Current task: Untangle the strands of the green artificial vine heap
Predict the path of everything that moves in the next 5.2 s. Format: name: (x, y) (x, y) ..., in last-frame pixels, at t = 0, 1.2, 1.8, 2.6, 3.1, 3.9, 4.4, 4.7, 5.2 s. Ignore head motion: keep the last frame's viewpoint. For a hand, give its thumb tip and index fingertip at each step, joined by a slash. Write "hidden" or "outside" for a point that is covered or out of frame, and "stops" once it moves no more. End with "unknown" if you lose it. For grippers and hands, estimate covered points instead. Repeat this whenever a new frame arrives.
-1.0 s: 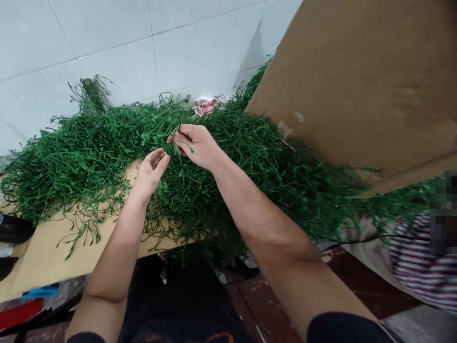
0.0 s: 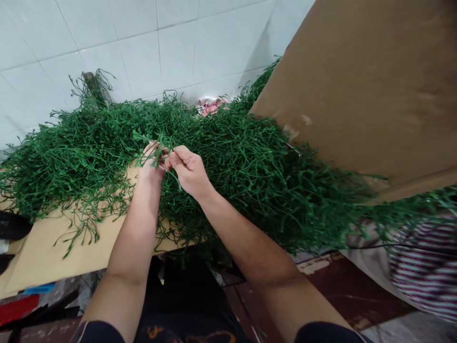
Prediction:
green artificial vine sprig: (156, 151) (151, 152) (164, 151) (163, 158) (161, 153) (161, 158) (163, 159) (161, 155) (165, 159)
left hand: (154, 141)/(159, 147) (149, 141)/(157, 142) (161, 147)/(165, 149) (161, 152)/(164, 162) (161, 145)/(163, 157) (157, 151)/(155, 156) (148, 148)/(152, 159) (146, 137)/(151, 153) (148, 158)/(138, 145)
right hand: (168, 152)/(169, 170) (196, 136)/(204, 139) (167, 157)/(184, 167) (171, 165)/(179, 174) (167, 162)/(180, 174) (165, 160)/(170, 164) (162, 165)/(170, 179) (158, 165)/(168, 180) (165, 168)/(173, 179)

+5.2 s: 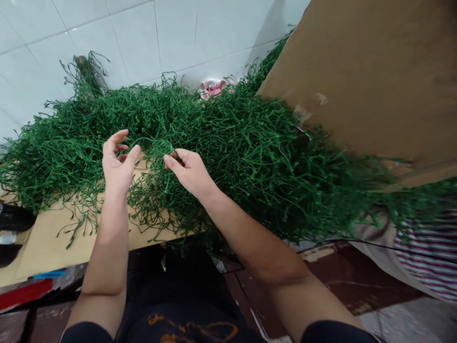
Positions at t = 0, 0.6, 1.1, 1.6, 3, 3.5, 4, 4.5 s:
green artificial vine sprig: (161, 148) (163, 153) (161, 152) (165, 155) (122, 162) (146, 158) (164, 144) (165, 144)
left hand: (143, 147)/(132, 134) (158, 162)/(158, 167) (158, 161)/(157, 169) (152, 167)/(156, 174) (118, 147)/(119, 157) (148, 148)/(147, 158) (167, 148)/(162, 159) (169, 148)/(167, 171)
right hand: (161, 157)/(170, 169) (162, 151)/(173, 165) (156, 159)/(164, 162) (172, 147)/(185, 156) (184, 140)/(195, 154) (193, 136)/(201, 121) (158, 158)/(175, 156) (164, 149)/(171, 163)

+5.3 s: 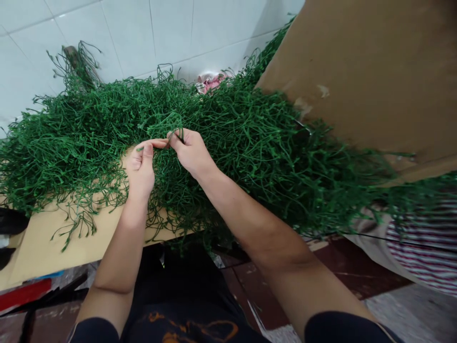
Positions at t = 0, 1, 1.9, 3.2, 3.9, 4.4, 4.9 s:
green artificial vine sprig: (161, 135) (168, 124) (163, 136) (171, 150) (177, 145) (184, 146) (215, 157)
left hand: (148, 142)/(164, 146) (149, 136)/(140, 122) (156, 135)/(159, 144) (149, 130)/(152, 139) (169, 125)/(178, 132) (177, 141)/(178, 150) (148, 127)/(151, 122)
right hand: (167, 134)/(170, 147) (172, 140)/(175, 133) (168, 135)/(175, 151) (176, 151)/(193, 169) (182, 144)/(188, 162) (181, 138)/(196, 161) (205, 138)/(199, 163)

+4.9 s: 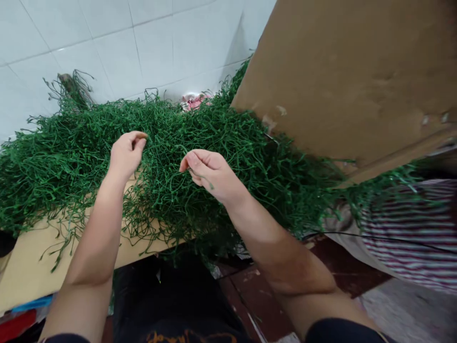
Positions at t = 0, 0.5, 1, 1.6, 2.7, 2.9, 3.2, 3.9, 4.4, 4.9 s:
green artificial vine sprig: (196, 170) (186, 162) (192, 153) hidden hidden hidden hidden hidden hidden hidden
branched green artificial vine sprig: (64, 241) (64, 241) (64, 241) (64, 241) outside (3, 172) (20, 177) (87, 179) (119, 164) (114, 167)
left hand: (139, 143)/(142, 139) (188, 164)/(186, 154) (168, 170)/(172, 162) (65, 308)/(76, 318) (45, 325)/(44, 309) (28, 333)/(27, 316) (11, 303)/outside (104, 174)/(111, 170) (116, 160)/(118, 162) (112, 163)/(119, 162)
right hand: (185, 154)/(184, 175) (176, 149)/(184, 163) (172, 134)/(177, 147) (102, 206)/(113, 207) (41, 174)/(41, 177) unknown

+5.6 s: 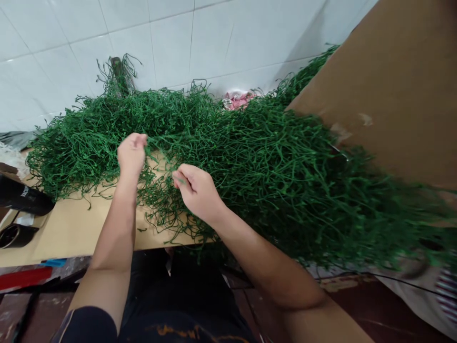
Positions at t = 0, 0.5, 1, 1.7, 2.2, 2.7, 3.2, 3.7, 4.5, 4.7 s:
branched green artificial vine sprig: (156, 157) (139, 161) (156, 165) (137, 161) (157, 163) (134, 153) (160, 161) (117, 159) (163, 162) (164, 164)
left hand: (136, 138)/(137, 149) (136, 140)/(137, 154) (153, 145)/(152, 159) (131, 142)/(129, 156) (153, 148)/(148, 161) (126, 136)/(125, 151) (158, 147)/(154, 161) (111, 134)/(113, 150) (163, 154)/(163, 158) (164, 161)/(164, 165)
right hand: (173, 179)/(183, 194) (247, 140)/(281, 117) (170, 158)/(176, 172) (255, 140)/(275, 125) (184, 144)/(175, 165) (249, 145)/(248, 158) (179, 149)/(184, 164) (281, 146)/(266, 165) (171, 153)/(177, 165) (170, 153)/(178, 164)

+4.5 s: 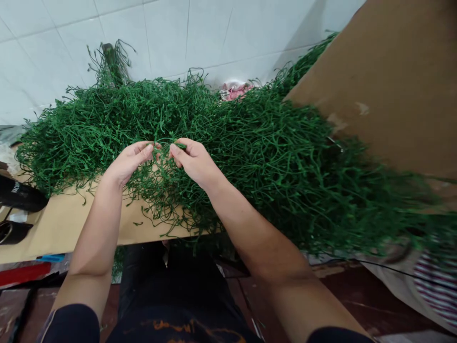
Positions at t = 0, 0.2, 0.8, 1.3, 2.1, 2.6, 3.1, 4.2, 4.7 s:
branched green artificial vine sprig: (159, 154) (159, 156) (157, 158) (146, 160) (152, 163) (151, 172) (146, 172) (147, 170) (158, 163)
left hand: (158, 146)/(158, 150) (159, 153)/(159, 157) (157, 153)/(158, 157) (143, 137)/(143, 149) (149, 136)/(151, 146) (144, 147)/(146, 155) (139, 145)/(142, 154) (145, 144)/(147, 152) (162, 154)/(159, 166)
right hand: (166, 145)/(172, 157) (165, 144)/(173, 156) (176, 141)/(178, 161) (177, 150)/(180, 166) (163, 167)/(170, 164) (155, 176)/(160, 187) (169, 182)/(178, 197) (238, 150)/(256, 131) (161, 158)/(166, 158)

